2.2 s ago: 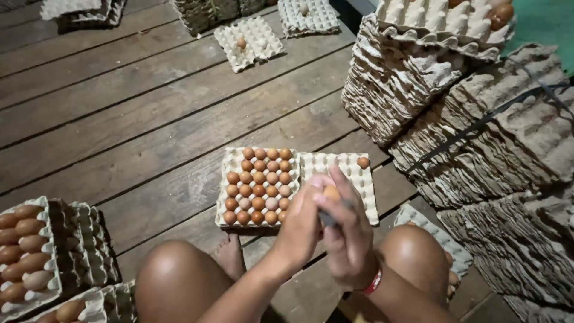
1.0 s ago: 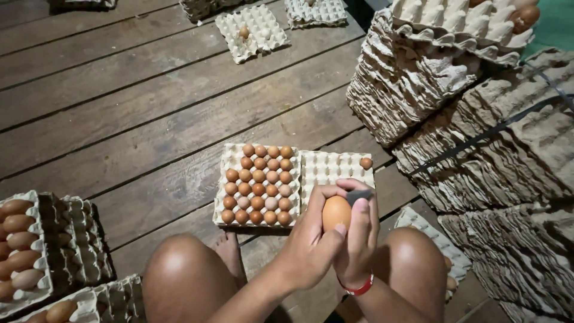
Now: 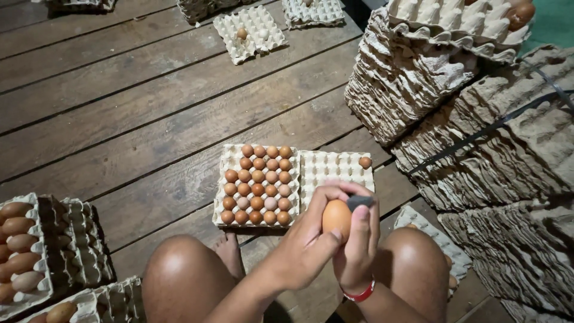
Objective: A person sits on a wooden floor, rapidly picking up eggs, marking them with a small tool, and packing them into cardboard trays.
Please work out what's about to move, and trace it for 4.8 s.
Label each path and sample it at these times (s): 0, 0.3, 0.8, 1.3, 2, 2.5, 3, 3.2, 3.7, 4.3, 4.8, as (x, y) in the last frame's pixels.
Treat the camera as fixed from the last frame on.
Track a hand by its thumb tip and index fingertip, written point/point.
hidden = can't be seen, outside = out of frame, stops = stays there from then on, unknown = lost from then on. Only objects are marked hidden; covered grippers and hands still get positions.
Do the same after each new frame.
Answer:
brown egg: (336, 220) (333, 223) (325, 214) (319, 207) (321, 211) (343, 227) (344, 226) (340, 224) (339, 227) (335, 229) (332, 216)
small dark gray scrubbing pad: (360, 202) (344, 195) (326, 232) (330, 212) (344, 206) (371, 205) (369, 208) (365, 208) (366, 210) (362, 211) (355, 213)
left hand: (343, 229)/(349, 208) (326, 207)/(338, 206) (316, 192)/(326, 201) (301, 186)/(325, 196) (304, 194)/(333, 197) (347, 226)/(362, 224) (347, 226)/(360, 224) (345, 225)/(357, 224) (339, 226)/(356, 226) (335, 234)/(353, 227) (337, 218)/(347, 200)
right hand: (331, 233)/(321, 191) (331, 225)/(321, 185) (333, 224)/(321, 186) (321, 222)/(311, 187) (327, 219)/(313, 185) (346, 213)/(330, 183) (350, 209)/(334, 181) (352, 209)/(334, 181) (349, 207)/(332, 181) (350, 211)/(330, 186) (352, 212)/(330, 187)

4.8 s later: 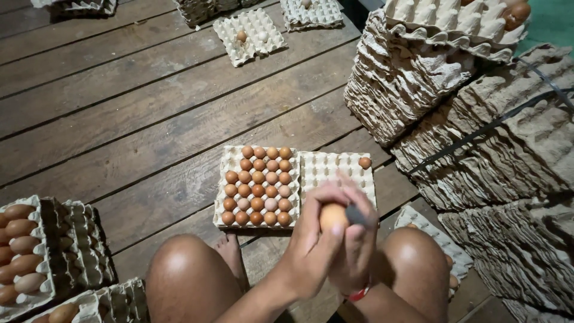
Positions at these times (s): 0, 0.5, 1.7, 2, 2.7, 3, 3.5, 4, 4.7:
brown egg: (333, 218) (334, 216) (326, 217) (327, 219) (341, 217) (343, 220) (344, 224) (344, 222) (342, 216)
small dark gray scrubbing pad: (355, 215) (345, 208) (340, 190) (337, 203) (360, 191) (361, 192) (364, 197) (361, 190) (358, 186)
left hand: (338, 220)/(347, 202) (325, 197)/(336, 207) (315, 193)/(330, 202) (319, 190)/(334, 203) (349, 229)/(349, 203) (341, 236)/(353, 205) (352, 238)/(360, 210) (344, 231)/(356, 203) (343, 228)/(354, 204)
right hand: (353, 214)/(331, 190) (357, 206)/(334, 185) (354, 196)/(329, 179) (358, 201)/(332, 184) (370, 198)/(345, 180) (372, 198)/(346, 182) (369, 203)/(350, 187) (370, 193)/(348, 180) (368, 188)/(344, 178)

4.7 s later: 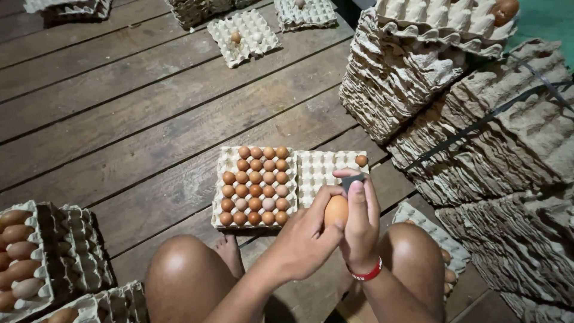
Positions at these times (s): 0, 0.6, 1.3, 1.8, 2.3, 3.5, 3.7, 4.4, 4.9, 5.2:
brown egg: (336, 213) (321, 221) (303, 200) (340, 229) hidden (304, 204) (324, 223) (322, 205) (327, 220) (328, 210)
small dark gray scrubbing pad: (352, 183) (330, 203) (320, 214) (344, 201) (317, 210) (319, 215) (336, 197) (331, 211) (340, 194) (344, 188)
left hand: (337, 224)/(348, 201) (352, 217)/(358, 199) (348, 217)/(354, 204) (339, 223)/(346, 210) (335, 207)/(341, 198) (329, 209)/(333, 205) (326, 210)/(330, 206) (328, 205)/(331, 204) (318, 197)/(320, 216) (338, 206)/(335, 199)
right hand: (361, 184)/(337, 175) (340, 210)/(327, 172) (319, 224)/(318, 180) (348, 202)/(326, 174) (313, 213)/(306, 182) (317, 222)/(306, 184) (339, 198)/(317, 174) (323, 215)/(324, 181) (325, 208)/(314, 180) (326, 203)/(312, 175)

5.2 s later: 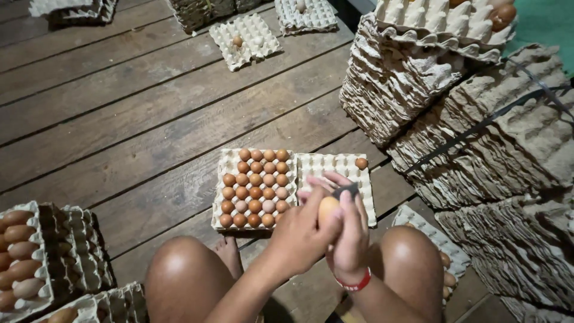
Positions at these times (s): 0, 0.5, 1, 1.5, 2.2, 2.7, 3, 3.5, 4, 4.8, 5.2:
brown egg: (329, 213) (333, 214) (329, 219) hidden hidden (315, 214) (316, 208) (322, 216) (317, 201) (321, 220) (339, 218)
small dark gray scrubbing pad: (345, 191) (355, 194) (349, 204) (317, 213) (324, 214) (328, 207) (328, 202) (337, 201) (328, 210) (333, 200) (349, 190)
left hand: (339, 209)/(336, 201) (337, 222)/(344, 202) (316, 198)/(332, 199) (297, 188)/(314, 207) (313, 203)/(319, 208) (302, 202)/(317, 213) (305, 195)/(318, 204) (311, 197)/(320, 201) (324, 207)/(328, 203) (342, 221)/(345, 201) (335, 234)/(341, 204)
right hand: (328, 205)/(314, 177) (332, 210)/(314, 182) (335, 209)/(314, 182) (331, 206)/(308, 182) (316, 213)/(310, 187) (333, 217)/(327, 176) (323, 209)/(321, 176) (346, 209)/(320, 173) (323, 213)/(316, 179) (342, 207)/(321, 178) (359, 193)/(333, 183)

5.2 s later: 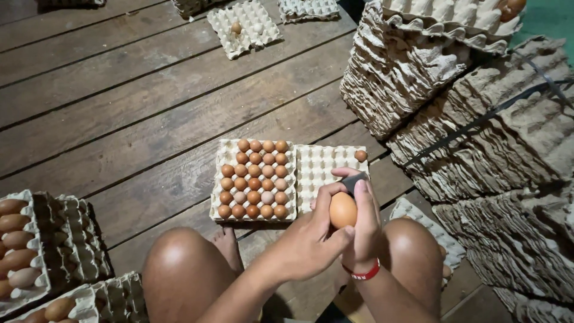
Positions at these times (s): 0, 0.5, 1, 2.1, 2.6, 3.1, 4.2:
brown egg: (343, 210) (343, 214) (351, 210) hidden hidden hidden (313, 212)
small dark gray scrubbing pad: (353, 182) (364, 185) (366, 182) (333, 202) (330, 210) (325, 210) (335, 207)
left hand: (339, 226)/(344, 196) (334, 218)/(356, 199) (347, 224)/(365, 200) (322, 189)/(338, 207) (314, 184)/(330, 192) (317, 184)/(327, 195) (314, 199)/(313, 211)
right hand: (364, 185)/(336, 174) (373, 192)/(347, 177) (382, 188)/(353, 171) (358, 209)/(338, 186) (354, 206)/(335, 177) (339, 217)/(328, 182) (327, 220)/(320, 179)

